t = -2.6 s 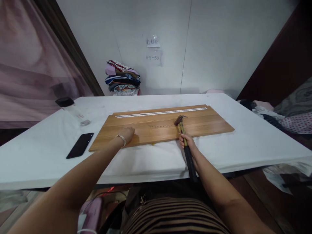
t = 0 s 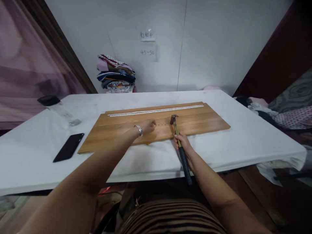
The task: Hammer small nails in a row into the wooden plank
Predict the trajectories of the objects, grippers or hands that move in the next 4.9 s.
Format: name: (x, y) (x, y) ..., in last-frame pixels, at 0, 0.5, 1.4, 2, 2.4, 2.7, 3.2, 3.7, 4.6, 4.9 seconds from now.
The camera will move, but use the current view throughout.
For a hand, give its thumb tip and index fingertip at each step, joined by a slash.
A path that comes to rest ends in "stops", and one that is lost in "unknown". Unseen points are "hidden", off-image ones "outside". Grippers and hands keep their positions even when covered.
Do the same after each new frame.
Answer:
small metal nail: (156, 123) (168, 121) (168, 122) (165, 124) stops
left hand: (151, 128)/(153, 128) (166, 122)/(167, 122) (167, 123)/(168, 124) (158, 133)/(157, 135) stops

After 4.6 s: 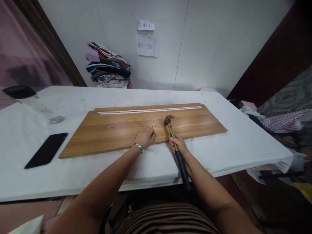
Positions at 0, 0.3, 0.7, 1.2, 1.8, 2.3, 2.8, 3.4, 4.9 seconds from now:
claw hammer with yellow and black handle: (176, 149) (176, 149) (176, 149) (177, 149) (182, 137) (183, 146) stops
left hand: (154, 134)/(154, 136) (154, 134)/(154, 136) (153, 133)/(153, 135) (140, 121)/(140, 123) (138, 124)/(137, 123) stops
right hand: (169, 138)/(170, 137) (169, 138)/(170, 137) (169, 138)/(170, 137) (170, 138)/(171, 137) (173, 130)/(172, 127) (174, 137)/(174, 137) (173, 134)/(173, 136) stops

